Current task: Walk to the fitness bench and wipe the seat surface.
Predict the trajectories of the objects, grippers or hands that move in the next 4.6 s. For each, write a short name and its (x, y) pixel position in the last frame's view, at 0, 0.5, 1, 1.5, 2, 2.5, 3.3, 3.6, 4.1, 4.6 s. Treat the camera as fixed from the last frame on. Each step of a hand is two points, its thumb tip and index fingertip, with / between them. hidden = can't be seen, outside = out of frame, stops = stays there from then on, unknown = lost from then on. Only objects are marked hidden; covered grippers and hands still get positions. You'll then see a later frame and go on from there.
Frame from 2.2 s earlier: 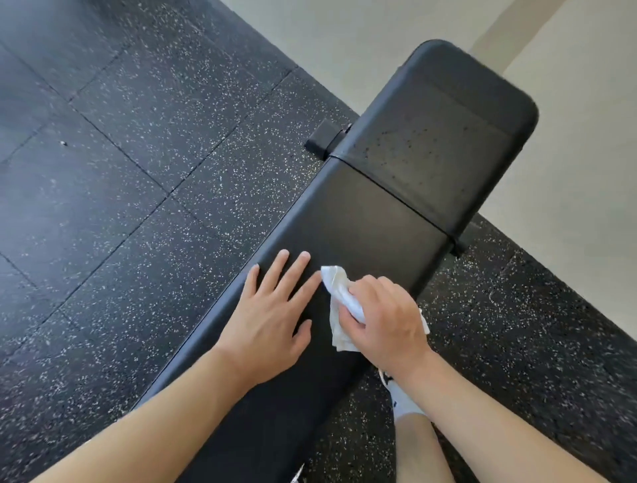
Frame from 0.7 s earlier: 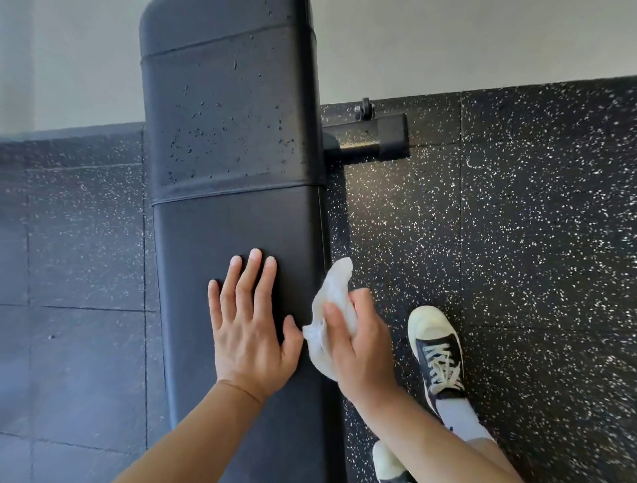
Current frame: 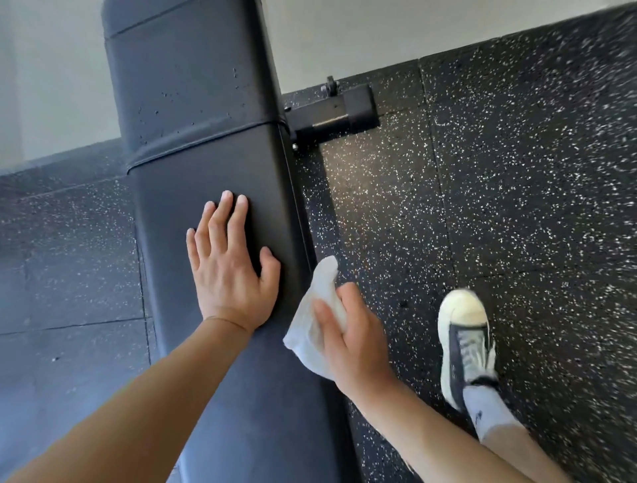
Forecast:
white cleaning cloth: (315, 319) (283, 187) (288, 209) (319, 339) (308, 306) (341, 466) (347, 479) (281, 285) (247, 272) (199, 325)
left hand: (263, 251)/(239, 201) (261, 251)/(236, 202) (261, 249)/(237, 202) (250, 254)/(236, 208) (262, 405)/(248, 359) (261, 406)/(244, 361) (262, 406)/(245, 360) stops
right hand: (320, 304)/(336, 314) (291, 172)/(309, 186) (292, 192)/(309, 201) (324, 324)/(340, 334) (316, 291)/(334, 299) (344, 452)/(365, 464) (353, 465)/(368, 477) (285, 278)/(300, 265) (246, 265)/(242, 244) (198, 313)/(186, 307)

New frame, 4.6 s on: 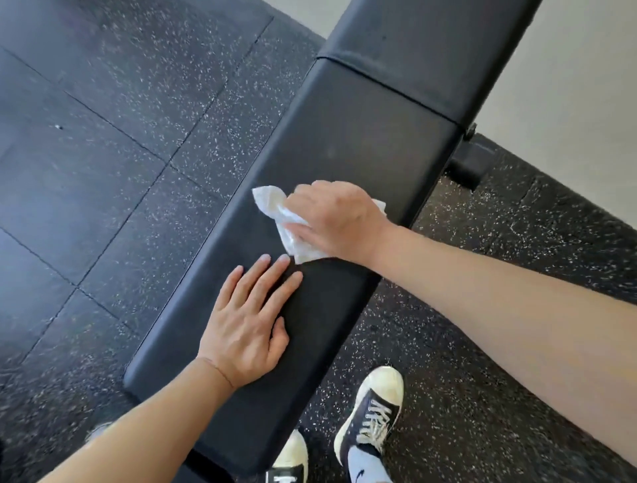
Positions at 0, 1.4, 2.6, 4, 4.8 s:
white cleaning cloth: (292, 221) (404, 80) (385, 39) (465, 17) outside
left hand: (276, 317)/(293, 270) (317, 82)/(308, 61) (322, 67)/(313, 69) stops
right hand: (297, 212)/(295, 200) (404, 71)/(419, 69) (387, 24)/(397, 31) outside/(484, 15) outside

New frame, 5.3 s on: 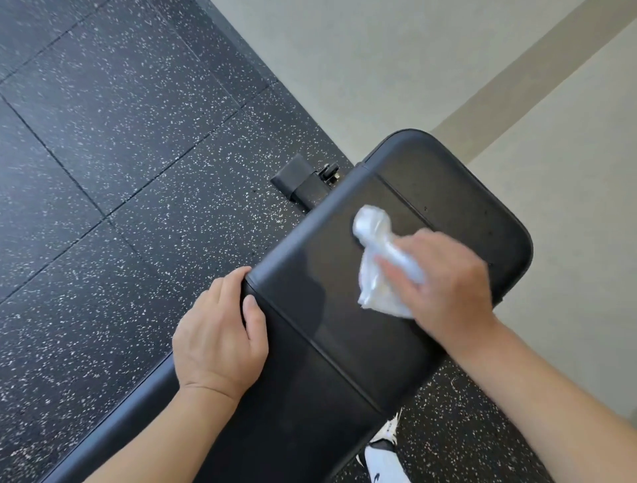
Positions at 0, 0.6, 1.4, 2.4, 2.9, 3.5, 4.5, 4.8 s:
white cleaning cloth: (382, 262) (382, 321) (337, 345) (323, 192) (321, 194) (442, 271) (420, 388) (494, 297)
left hand: (250, 297)/(246, 273) (249, 299)/(248, 274) (253, 298)/(250, 275) (252, 302)/(247, 291) (249, 297)/(251, 269) (335, 317)/(365, 276) (375, 303)/(403, 261) (378, 302)/(409, 262)
right hand: (390, 244)/(400, 249) (387, 308)/(394, 303) (355, 329)/(355, 340) (300, 184)/(317, 165) (331, 169)/(331, 167) (451, 261)/(468, 274) (432, 383)/(422, 392) (511, 294)/(502, 308)

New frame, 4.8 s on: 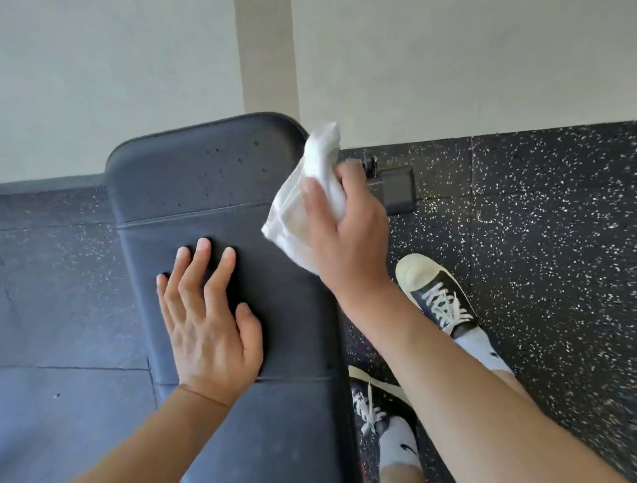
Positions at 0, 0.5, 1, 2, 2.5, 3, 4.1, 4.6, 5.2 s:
white cleaning cloth: (307, 199) (285, 285) (111, 297) (152, 321) (134, 251) (279, 187) (100, 224) (259, 197) (120, 227)
left hand: (238, 304)/(224, 250) (240, 303)/(226, 253) (174, 383)/(144, 344) (171, 390)/(149, 350) (120, 263)/(145, 274) (109, 269)/(143, 278) (110, 268)/(144, 274) (113, 267)/(139, 271) (107, 266)/(138, 273)
right hand: (312, 182)/(329, 196) (286, 276)/(301, 272) (97, 289)/(97, 272) (147, 307)/(150, 301) (137, 239)/(136, 229) (263, 172)/(284, 157) (77, 218)/(90, 203) (238, 180)/(267, 171) (88, 212)/(94, 198)

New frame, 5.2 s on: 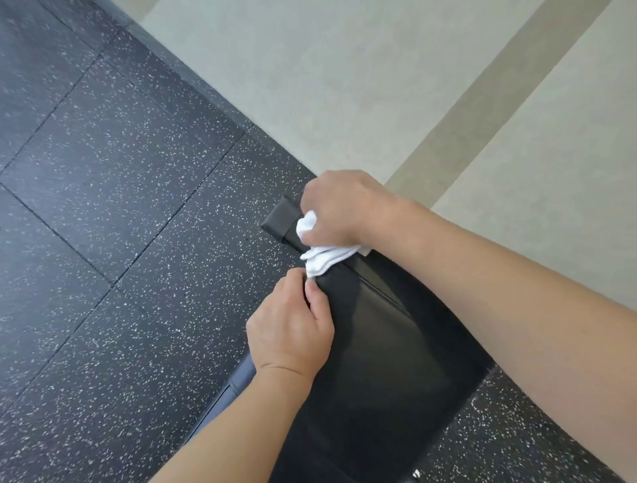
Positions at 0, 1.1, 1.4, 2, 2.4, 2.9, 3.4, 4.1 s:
white cleaning cloth: (320, 249) (487, 291) (444, 258) (503, 322) (504, 355) (380, 233) (431, 323) (418, 313)
left hand: (307, 284)/(306, 296) (308, 286)/(303, 285) (310, 285)/(304, 298) (306, 284)/(299, 303) (307, 286)/(304, 309) (311, 287)/(305, 300) (306, 286)/(306, 299) (304, 284)/(306, 293)
right hand: (307, 216)/(327, 217) (484, 260)/(494, 280) (441, 227)/(455, 248) (533, 302)/(522, 331) (514, 344)/(520, 372) (380, 215)/(387, 199) (441, 307)/(439, 285) (424, 296)/(429, 283)

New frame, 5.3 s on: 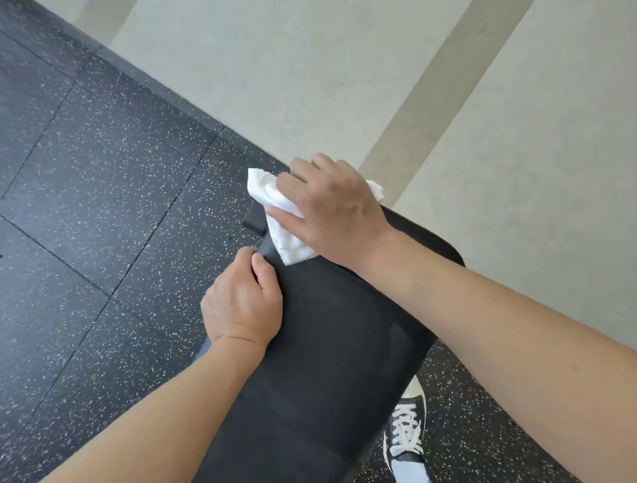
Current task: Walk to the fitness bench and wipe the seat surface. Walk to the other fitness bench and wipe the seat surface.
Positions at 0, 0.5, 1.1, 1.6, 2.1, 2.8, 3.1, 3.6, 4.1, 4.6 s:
white cleaning cloth: (284, 214) (291, 221) (210, 424) (214, 362) (202, 434) outside hidden hidden hidden hidden
left hand: (253, 259)/(255, 273) (251, 254)/(258, 277) (170, 408)/(176, 427) (170, 405)/(176, 425) (140, 465)/(154, 457) outside unknown
right hand: (273, 203)/(294, 192) (281, 213)/(303, 200) (202, 411)/(223, 407) (218, 352)/(233, 344) (206, 411)/(211, 416) outside unknown

